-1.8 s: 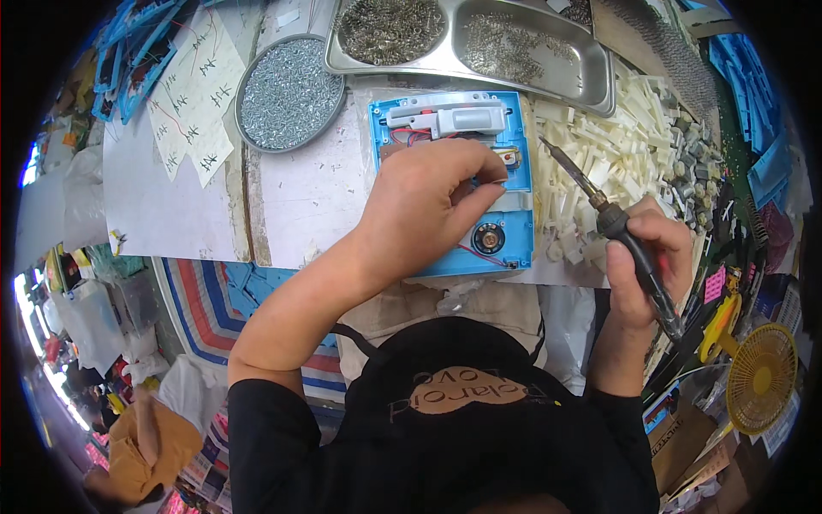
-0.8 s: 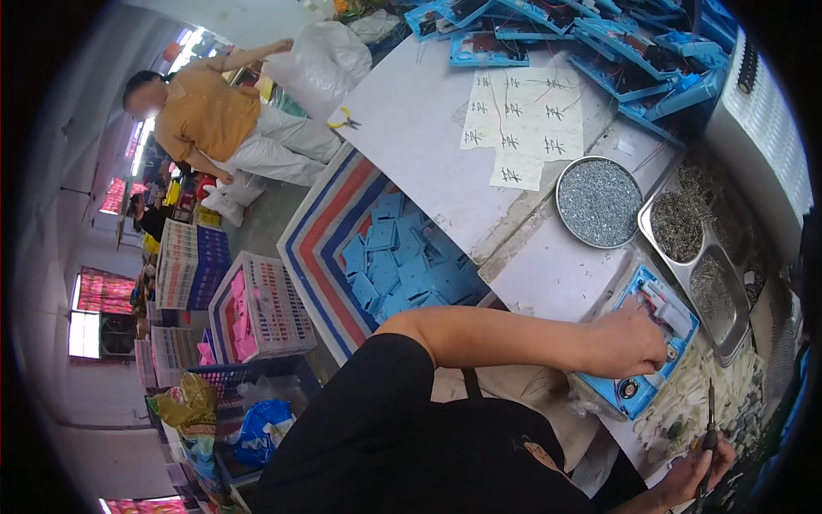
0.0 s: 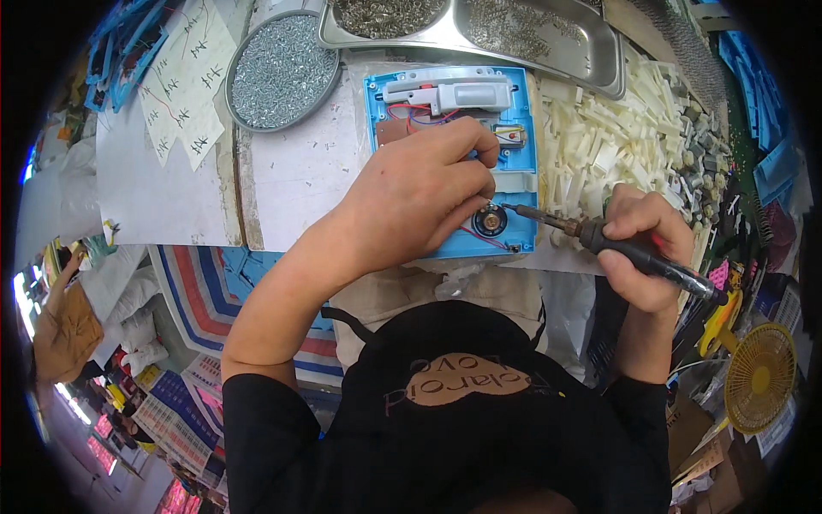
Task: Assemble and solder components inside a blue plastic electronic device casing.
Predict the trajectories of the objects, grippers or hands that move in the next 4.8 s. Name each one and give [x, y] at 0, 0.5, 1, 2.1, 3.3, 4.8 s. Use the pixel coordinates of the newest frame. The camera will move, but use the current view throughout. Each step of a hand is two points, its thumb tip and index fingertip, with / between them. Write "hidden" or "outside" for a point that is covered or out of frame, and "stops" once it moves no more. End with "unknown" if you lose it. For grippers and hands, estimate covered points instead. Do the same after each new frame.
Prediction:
soldering iron: [604, 239] [590, 237] [603, 237] [594, 238] [765, 302] hidden
left hand: [474, 203]/[479, 189] [478, 203]/[482, 191] [476, 203]/[480, 192] [472, 215]/[477, 203] [446, 211]/[465, 196] [471, 174]/[486, 144]
right hand: [600, 259]/[613, 232] [584, 255]/[594, 228] [598, 257]/[610, 228] [586, 255]/[596, 227] [771, 290]/[772, 290] [496, 160]/[505, 152]

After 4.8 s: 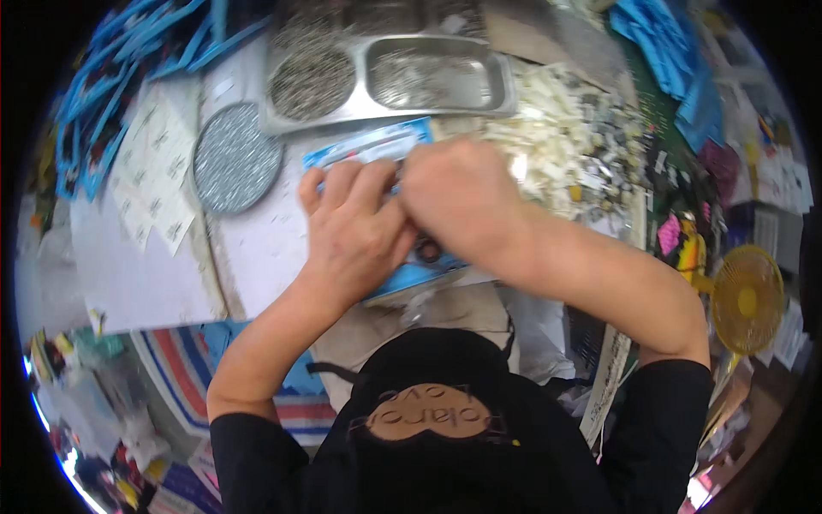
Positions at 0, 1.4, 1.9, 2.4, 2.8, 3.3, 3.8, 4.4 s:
blue plastic back cover: hidden [702, 76] [304, 109] [555, 135] [392, 188] [393, 203] [394, 202] [405, 201]
left hand: [405, 218]/[411, 190] [368, 133]/[366, 58] [196, 129]/[227, 86] [362, 186]/[345, 163] [374, 238]/[308, 170] [373, 252]/[314, 188] [367, 266]/[327, 215] [377, 306]/[339, 223]
right hand: [422, 201]/[428, 192] [743, 97]/[735, 83] [442, 91]/[429, 21] [598, 190]/[589, 144] [460, 237]/[475, 162] [459, 258]/[455, 189] [462, 254]/[436, 196] [483, 259]/[444, 194]

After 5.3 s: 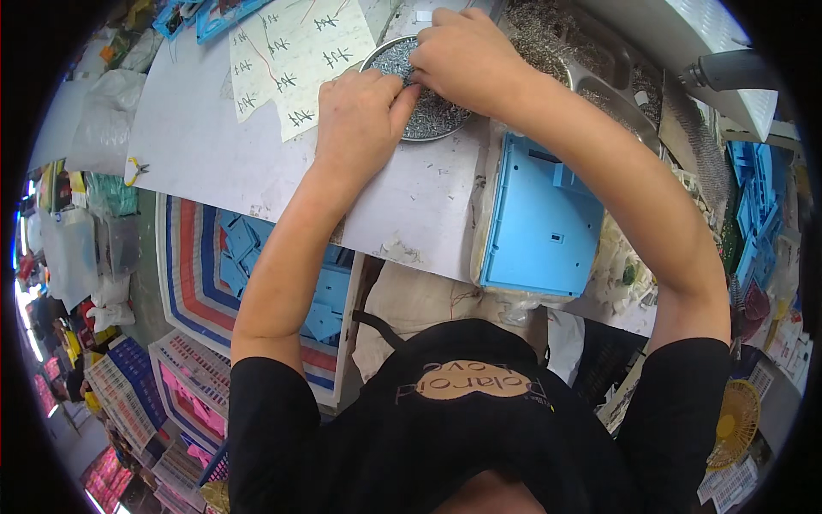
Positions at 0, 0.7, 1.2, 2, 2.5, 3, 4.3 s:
gray electric screwdriver: [735, 71] [735, 71] hidden hidden hidden hidden [727, 94]
left hand: [414, 93]/[389, 103] [518, 168]/[499, 163] [412, 100]/[402, 100] [575, 230]/[582, 223] [403, 109]/[393, 95] [414, 99]/[399, 101] [413, 98]/[405, 91]
right hand: [431, 71]/[437, 67] [630, 176]/[627, 169] [594, 163]/[598, 164] [616, 169]/[616, 163] [604, 181]/[607, 170] [603, 232]/[604, 225] unknown

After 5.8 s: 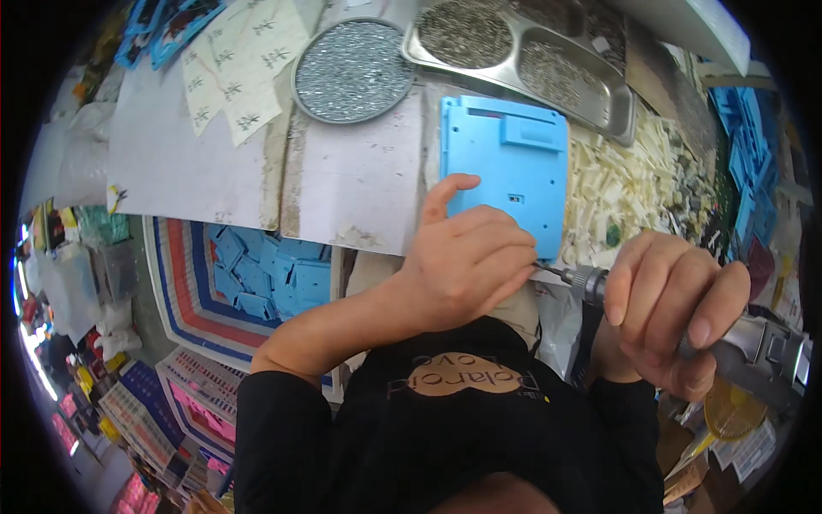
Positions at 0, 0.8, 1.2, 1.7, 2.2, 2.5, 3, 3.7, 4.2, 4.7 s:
gray electric screwdriver: [719, 337] [720, 328] [694, 331] [707, 315] [691, 296] [708, 239] [736, 188] [737, 177] stops
left hand: [519, 265]/[527, 258] [349, 54]/[336, 60] [495, 224]/[487, 223] [494, 226]/[485, 226] [495, 234]/[489, 231] [500, 235]/[495, 227] [517, 231]/[504, 227] [510, 212]/[508, 201] [508, 213]/[504, 206] [503, 213]/[500, 209]
right hand: [684, 390]/[699, 333] [696, 358]/[701, 294] [624, 337]/[644, 308] [608, 292]/[632, 282] [595, 296]/[614, 279] [610, 215]/[629, 211] [708, 183]/[696, 147] [684, 151]/[678, 128] [680, 152]/[671, 124] [685, 163]/[667, 123]

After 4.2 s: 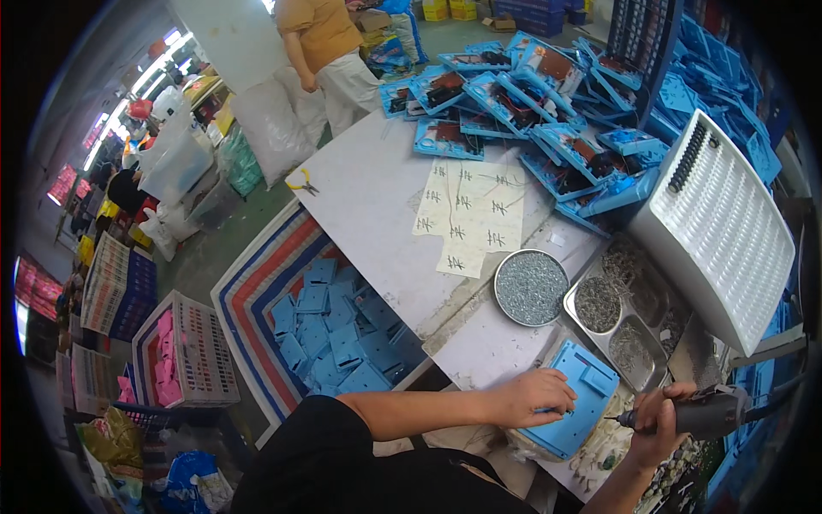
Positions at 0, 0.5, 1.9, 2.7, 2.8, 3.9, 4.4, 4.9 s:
gray electric screwdriver: [696, 416] [697, 418] [693, 388] [682, 369] [670, 355] [649, 344] [638, 332] [635, 349]
left hand: [558, 419]/[559, 413] [555, 417]/[556, 414] [548, 417]/[550, 415] [545, 418]/[548, 414] [551, 419]/[554, 414] [548, 333]/[553, 319] [529, 297]/[523, 295] [536, 352]/[535, 343]
right hand: [666, 403]/[671, 390] [665, 407]/[668, 389] [679, 372]/[674, 354] [684, 370]/[677, 350] [666, 361]/[654, 340] [651, 352]/[641, 340] [613, 324]/[612, 320] [603, 339]/[605, 347]

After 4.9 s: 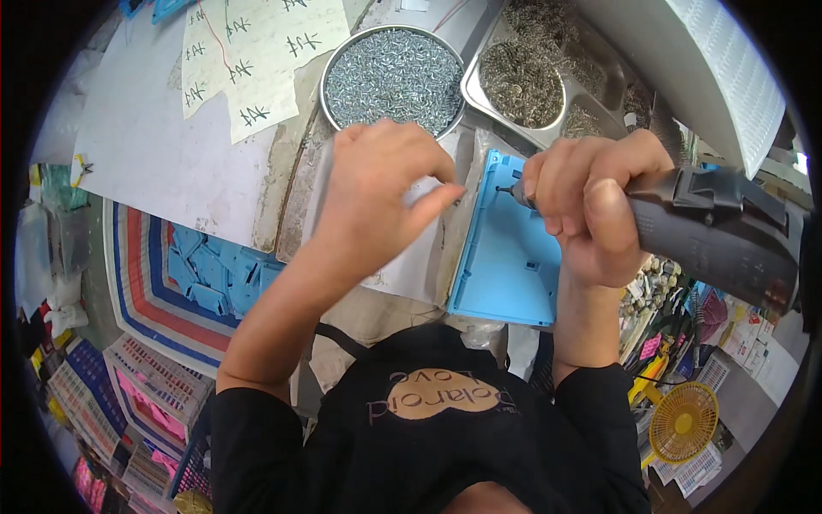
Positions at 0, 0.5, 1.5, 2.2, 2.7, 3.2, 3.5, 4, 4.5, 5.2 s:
blue plastic back cover: [514, 244] [514, 244] [514, 244] [514, 244] [514, 244] [514, 244] [514, 244] [526, 258] hidden hidden
gray electric screwdriver: [681, 221] [703, 307] [594, 414] [631, 436] [538, 484] [707, 347] [711, 313] [717, 397] [747, 336] [756, 232]
left hand: [447, 187]/[439, 177] [471, 214]/[482, 205] [429, 137]/[409, 131] [457, 288]/[482, 281] [456, 278]/[487, 268] [521, 273]/[552, 256] [517, 274]/[547, 256] [542, 208]/[580, 186] [226, 290]/[217, 303] unknown
right hand: [606, 191]/[602, 195] [703, 344]/[685, 281] [479, 361]/[510, 330] [570, 446]/[586, 399] [452, 418]/[481, 399] [685, 323]/[694, 296] [672, 268]/[667, 259] [692, 370]/[695, 351] [727, 304]/[727, 287] [686, 317]/[727, 306]

